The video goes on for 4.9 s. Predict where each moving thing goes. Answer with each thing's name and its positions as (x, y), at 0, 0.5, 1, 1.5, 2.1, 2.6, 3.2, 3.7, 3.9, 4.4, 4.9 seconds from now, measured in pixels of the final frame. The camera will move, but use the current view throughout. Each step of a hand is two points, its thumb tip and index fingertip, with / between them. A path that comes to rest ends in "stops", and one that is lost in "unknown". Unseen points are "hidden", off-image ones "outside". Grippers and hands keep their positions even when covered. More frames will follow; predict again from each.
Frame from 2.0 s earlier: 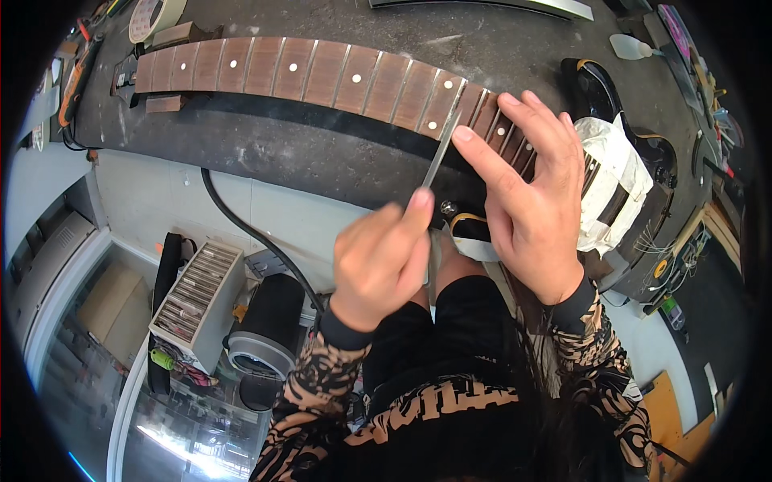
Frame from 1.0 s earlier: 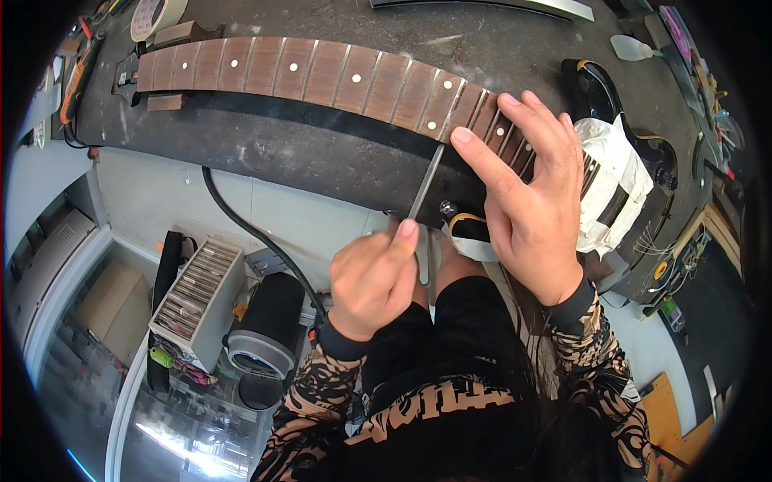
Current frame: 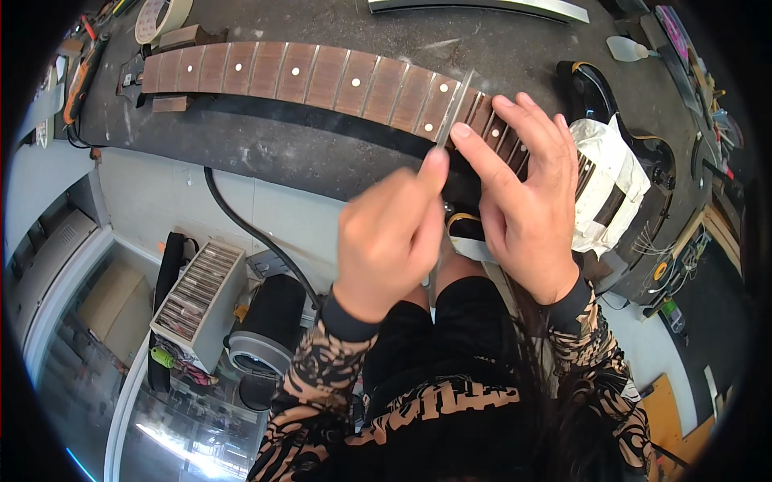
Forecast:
thin metal fret file: (452, 114) (428, 162) (459, 84) (430, 160) (446, 121) (442, 117) (422, 173) (459, 88) (419, 171) (464, 85) (422, 173)
left hand: (426, 191)/(443, 142) (409, 227)/(420, 192) (428, 177)/(449, 128) (412, 219)/(427, 181) (417, 203)/(435, 160) (418, 197)/(439, 151) (406, 223)/(424, 183) (430, 179)/(450, 132) (398, 235)/(411, 196) (434, 170)/(454, 122) (401, 225)/(418, 188)

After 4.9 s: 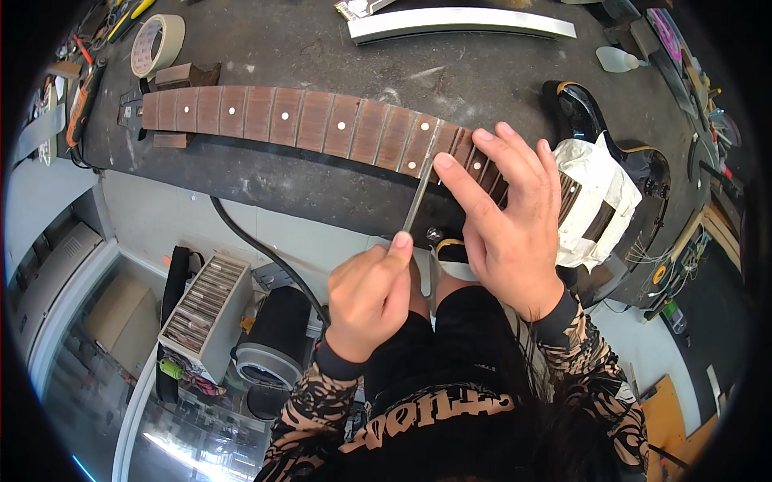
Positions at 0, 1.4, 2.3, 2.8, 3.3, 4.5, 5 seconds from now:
thin metal fret file: (417, 199) (431, 180) (451, 118) (430, 189) (354, 186) (456, 129) (429, 199)
left hand: (398, 247)/(412, 215) (406, 245)/(421, 206) (422, 208)/(441, 161) (400, 253)/(419, 228) (363, 244)/(368, 220) (425, 211)/(440, 169) (412, 248)/(421, 220)
right hand: (479, 204)/(441, 161) (488, 203)/(449, 157) (486, 197)/(448, 153) (487, 202)/(450, 159) (499, 219)/(458, 174) stops

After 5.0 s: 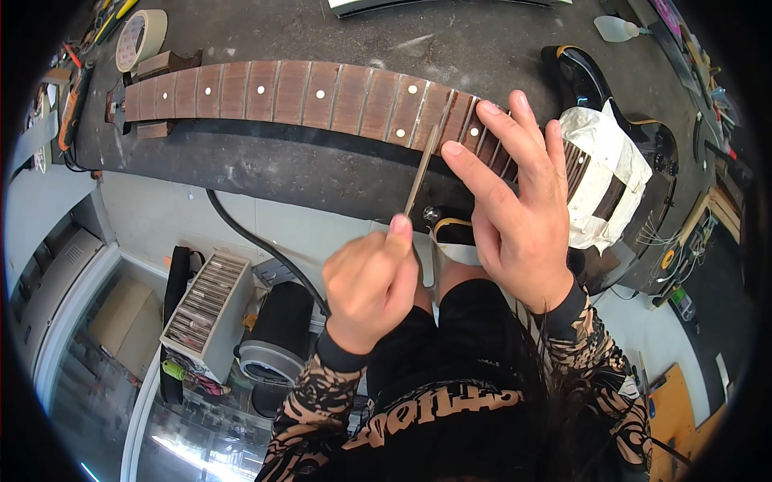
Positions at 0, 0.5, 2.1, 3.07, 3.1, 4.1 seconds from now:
thin metal fret file: (419, 177) (401, 191) (449, 100) (453, 106) (443, 124) (447, 91)
left hand: (404, 233)/(411, 200) (385, 248)/(387, 231) (417, 199)/(431, 149) (405, 217)/(421, 179) (405, 217)/(420, 178) (417, 191)/(433, 140)
right hand: (503, 193)/(447, 152) (505, 191)/(447, 147) (507, 187)/(452, 144) (498, 187)/(452, 143) (498, 187)/(451, 142) (486, 187)/(444, 139)

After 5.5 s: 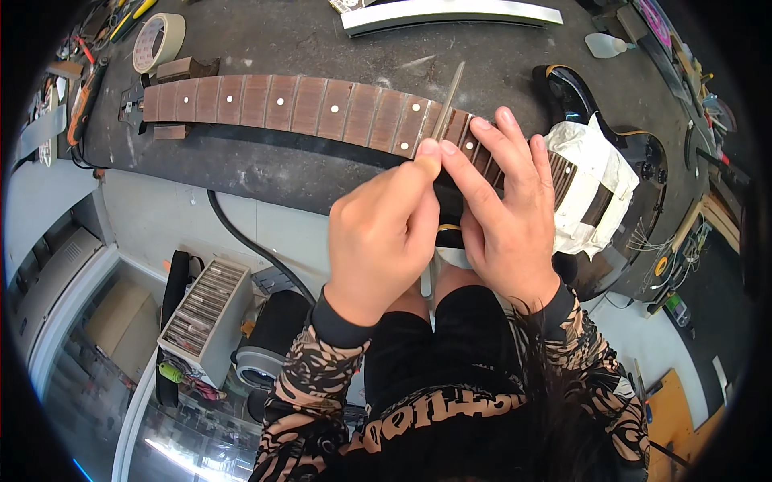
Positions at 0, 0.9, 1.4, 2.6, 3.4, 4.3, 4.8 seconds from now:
thin metal fret file: (448, 105) (413, 188) (443, 114) (447, 152) (429, 193) (451, 153) (436, 169)
left hand: (417, 194)/(430, 152) (392, 245)/(402, 212) (416, 195)/(431, 151) (421, 219)/(429, 186) (411, 244)/(417, 211) (429, 220)/(440, 180) (416, 229)/(425, 200)
right hand: (479, 197)/(440, 150) (474, 202)/(432, 156) (480, 203)/(442, 156) (488, 204)/(449, 155) (489, 203)/(445, 159) (490, 202)/(452, 163) (484, 202)/(444, 164)

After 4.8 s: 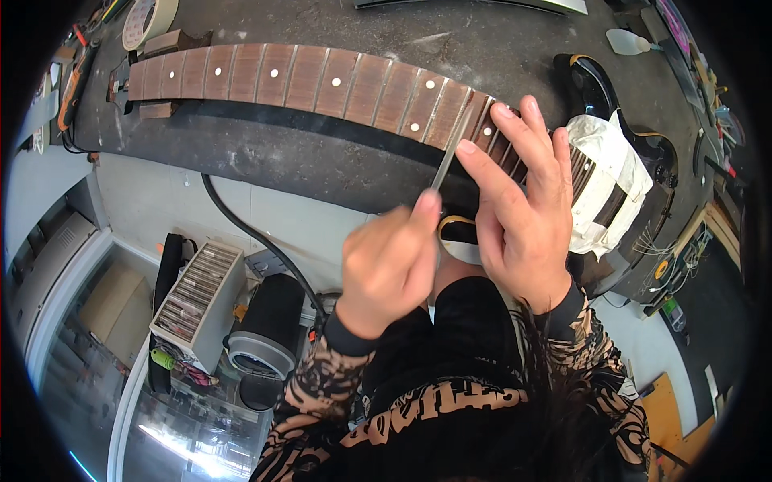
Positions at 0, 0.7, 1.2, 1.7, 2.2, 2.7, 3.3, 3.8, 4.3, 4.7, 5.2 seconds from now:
thin metal fret file: (449, 153) (472, 107) (432, 198) (464, 122) (435, 184) (471, 93) (459, 122) (453, 148) (471, 95) (472, 95) (432, 179)
left hand: (422, 218)/(436, 187) (437, 194)/(454, 150) (405, 254)/(417, 233) (433, 201)/(449, 160) (417, 234)/(431, 203) (438, 189)/(453, 144) (432, 203)/(449, 167) (425, 222)/(442, 176) (442, 180)/(459, 140) (442, 181)/(460, 134) (415, 232)/(427, 193)
right hand: (497, 193)/(460, 149) (501, 193)/(463, 147) (500, 192)/(463, 146) (499, 191)/(461, 143) (495, 195)/(458, 144) (497, 192)/(463, 137) (495, 190)/(466, 134) (496, 193)/(466, 135) (497, 192)/(468, 132) (499, 191)/(469, 133) (488, 191)/(456, 137)

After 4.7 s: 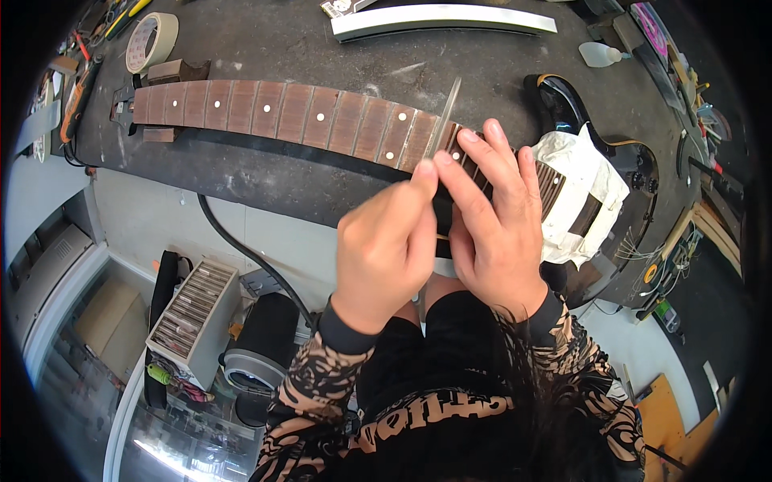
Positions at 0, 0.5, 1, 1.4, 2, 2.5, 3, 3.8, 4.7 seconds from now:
thin metal fret file: (443, 122) (409, 201) (443, 120) (432, 157) (445, 114) (410, 209) (444, 121) (422, 185) (427, 164)
left hand: (418, 203)/(431, 159) (396, 251)/(403, 214) (422, 202)/(433, 156) (407, 231)/(419, 193) (424, 195)/(436, 147) (387, 265)/(397, 243) (415, 209)/(429, 166) (399, 251)/(409, 223) (401, 220)/(397, 193)
right hand: (473, 209)/(439, 158) (463, 210)/(427, 162) (475, 207)/(438, 155) (475, 210)/(439, 158) (475, 210)/(438, 156) (472, 211)/(438, 162) (474, 209)/(442, 157) (477, 210)/(441, 161) (475, 219)/(444, 182)

